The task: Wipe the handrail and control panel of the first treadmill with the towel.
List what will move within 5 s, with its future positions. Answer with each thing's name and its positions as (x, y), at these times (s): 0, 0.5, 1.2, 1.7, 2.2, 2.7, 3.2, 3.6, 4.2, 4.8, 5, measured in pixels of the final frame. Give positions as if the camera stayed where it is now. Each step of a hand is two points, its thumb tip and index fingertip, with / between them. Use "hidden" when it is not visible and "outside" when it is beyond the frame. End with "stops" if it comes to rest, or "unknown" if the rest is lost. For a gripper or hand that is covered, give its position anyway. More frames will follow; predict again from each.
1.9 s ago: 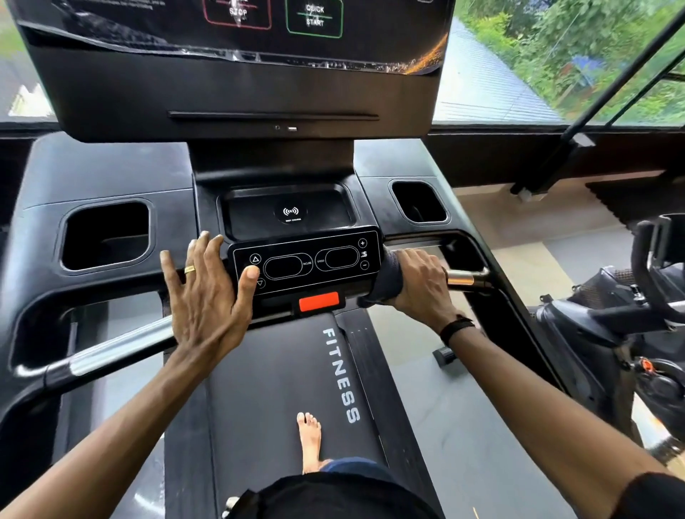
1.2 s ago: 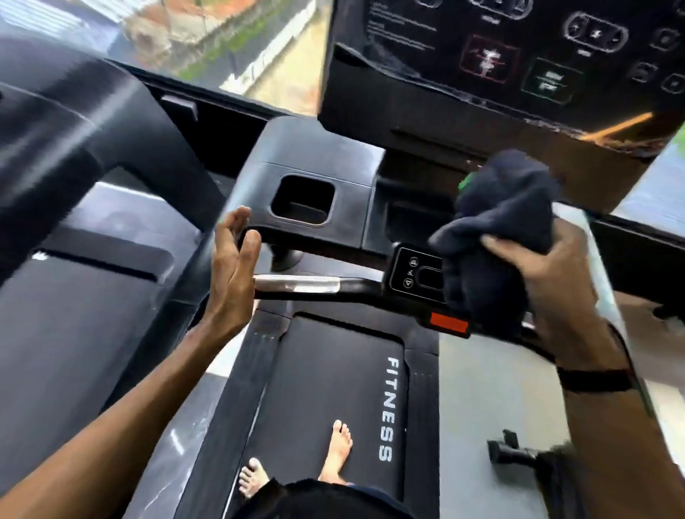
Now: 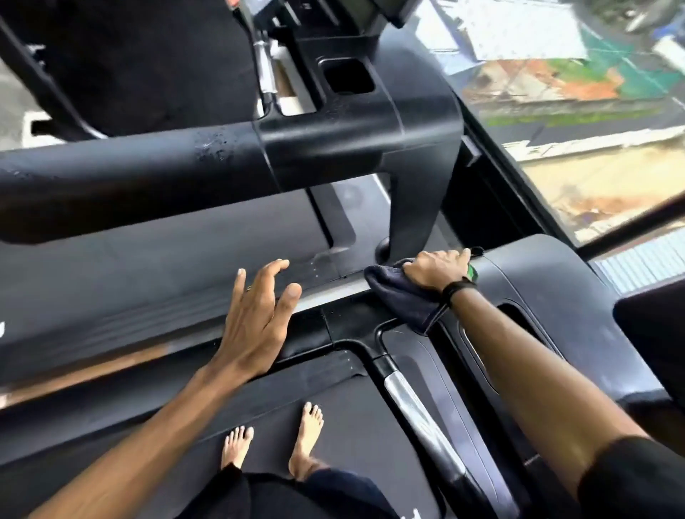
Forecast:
dark towel with green trim: (412, 294) (353, 337) (276, 350) (267, 341) (262, 364) (172, 392) (162, 385) (164, 382) (190, 373) (89, 408) (96, 406)
left hand: (296, 287)/(290, 266) (285, 290)/(277, 268) (164, 329)/(173, 317) (81, 354)/(95, 343) (83, 352)/(100, 351) (72, 353)/(103, 354) (20, 369)/(62, 360) outside outside outside outside
right hand: (405, 267)/(419, 270) (362, 316)/(357, 299) (267, 330)/(279, 326) (219, 323)/(244, 328) (239, 321)/(255, 327) (101, 371)/(157, 358) (110, 386)/(157, 361) (124, 396)/(164, 374) (128, 349)/(173, 340) (29, 397)/(81, 374) (39, 387)/(85, 371)

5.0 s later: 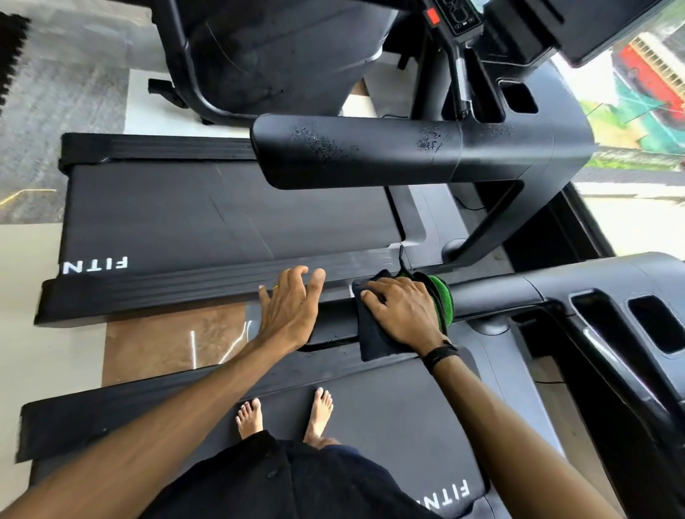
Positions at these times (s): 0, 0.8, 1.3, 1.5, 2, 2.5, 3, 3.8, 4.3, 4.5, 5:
dark towel with green trim: (394, 312) (373, 318) (384, 312) (353, 310) (384, 319) (326, 318) (365, 313) (349, 324) (390, 319) (393, 318) (404, 311)
left hand: (317, 270)/(308, 271) (324, 277)/(311, 273) (303, 269)/(297, 267) (300, 270)/(297, 269) (300, 273)/(292, 269) (255, 282)/(255, 284) (234, 282)/(241, 282) (285, 278)/(290, 283) (328, 288)/(318, 299) (337, 298)/(330, 303) (350, 317)/(374, 305)
right hand: (366, 291)/(366, 290) (334, 299)/(341, 300) (352, 283)/(360, 281) (319, 287)/(324, 284) (357, 289)/(366, 291) (281, 296)/(289, 293) (326, 288)/(335, 288) (300, 335)/(301, 321) (367, 291)/(373, 295) (372, 292)/(378, 302) (383, 304)/(400, 297)

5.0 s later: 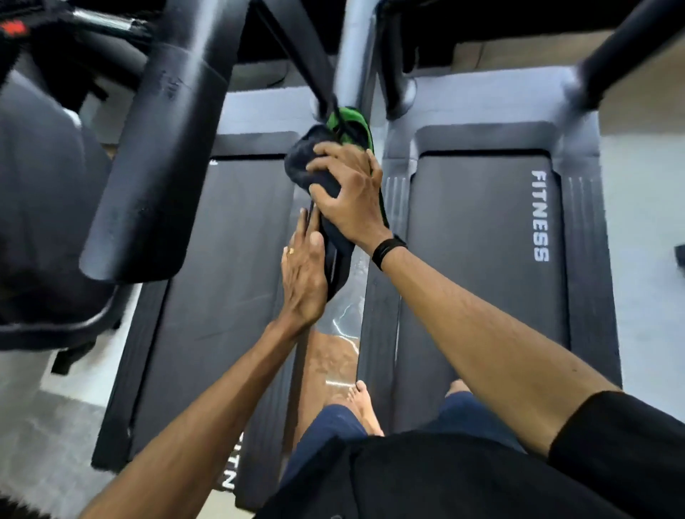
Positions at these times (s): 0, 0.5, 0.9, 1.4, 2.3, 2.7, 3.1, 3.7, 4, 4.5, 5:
dark towel with green trim: (330, 171) (330, 295) (342, 283) (347, 280) (370, 161) (355, 189) (374, 88) (372, 92) (367, 92) (373, 58) (369, 83)
left hand: (313, 229)/(311, 201) (308, 225)/(323, 208) (318, 225)/(325, 203) (315, 163)/(321, 186) (335, 98)/(330, 126) (352, 103)/(339, 99) (349, 107)/(338, 89) (365, 28)/(354, 17) (366, 31)/(355, 13) (368, 31)/(358, 10) (368, 30)/(358, 8)
right hand: (315, 191)/(314, 171) (350, 271)/(340, 271) (333, 245)/(354, 241) (364, 237)/(351, 241) (362, 147)/(364, 132) (364, 141)/(353, 150) (365, 69)/(371, 59) (372, 81)/(373, 71) (377, 40)/(374, 53) (395, 2)/(375, 18) (383, 32)/(383, 36)

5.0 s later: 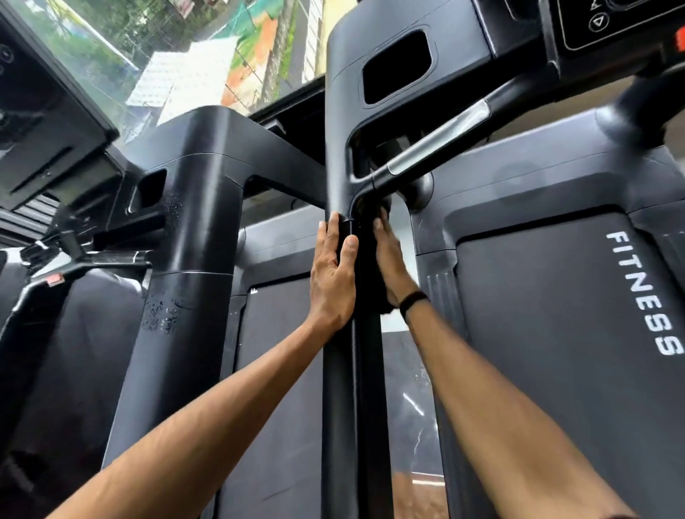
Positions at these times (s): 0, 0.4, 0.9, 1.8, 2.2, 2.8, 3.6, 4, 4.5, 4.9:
dark towel with green trim: (372, 262) (395, 369) (384, 161) (421, 187) (426, 181) (455, 152) (493, 115) (568, 104) outside outside
left hand: (352, 237)/(336, 211) (352, 238)/(337, 213) (333, 233)/(331, 211) (356, 139)/(349, 136) (349, 137)/(340, 141) (358, 138)/(334, 145) (379, 139)/(355, 140) (440, 147)/(419, 129) outside outside
right hand: (374, 215)/(377, 204) (389, 318)/(380, 334) (367, 189)/(346, 128) (380, 191)/(382, 176) (400, 198)/(403, 175) (452, 171)/(454, 141) (535, 146)/(481, 101) (637, 133)/(548, 92) outside outside

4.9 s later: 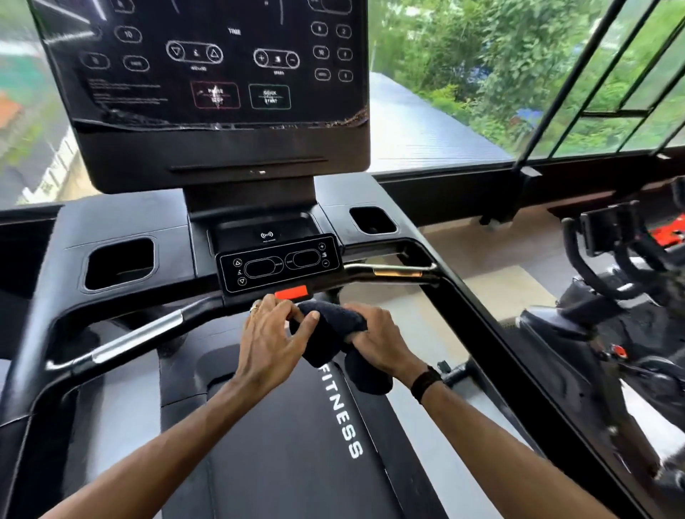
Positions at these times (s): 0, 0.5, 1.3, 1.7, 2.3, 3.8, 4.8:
dark towel with green trim: (338, 338) (424, 313) (417, 313) (393, 322) (368, 288) (409, 287) (528, 472)
left hand: (312, 312)/(300, 327) (412, 273)/(408, 275) (408, 283)/(416, 280) (392, 299)/(398, 293) (356, 284)/(350, 255) (371, 281)/(355, 260) (535, 447)/(547, 411)
right hand: (352, 337)/(336, 318) (421, 313)/(413, 295) (406, 312)/(421, 241) (383, 312)/(407, 266) (352, 293)/(354, 274) (403, 292)/(404, 273) (545, 470)/(532, 433)

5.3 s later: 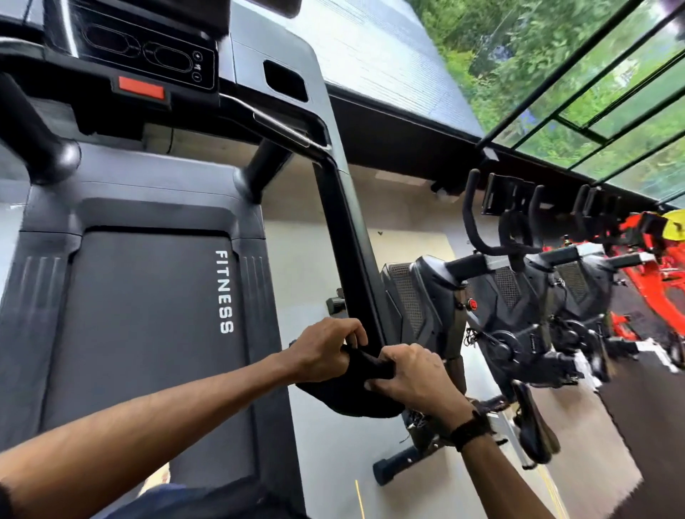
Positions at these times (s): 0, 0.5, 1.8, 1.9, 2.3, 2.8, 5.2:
dark towel with green trim: (351, 385) (407, 391) (375, 368) (368, 348) (369, 363) (347, 305) hidden
left hand: (342, 354)/(367, 346) (392, 359)/(364, 371) (371, 340)/(353, 317) (365, 326)/(348, 303) (361, 335)/(349, 318) (348, 271)/(338, 268) unknown
right hand: (368, 381)/(387, 373) (414, 382)/(424, 382) (373, 279)/(371, 260) stops

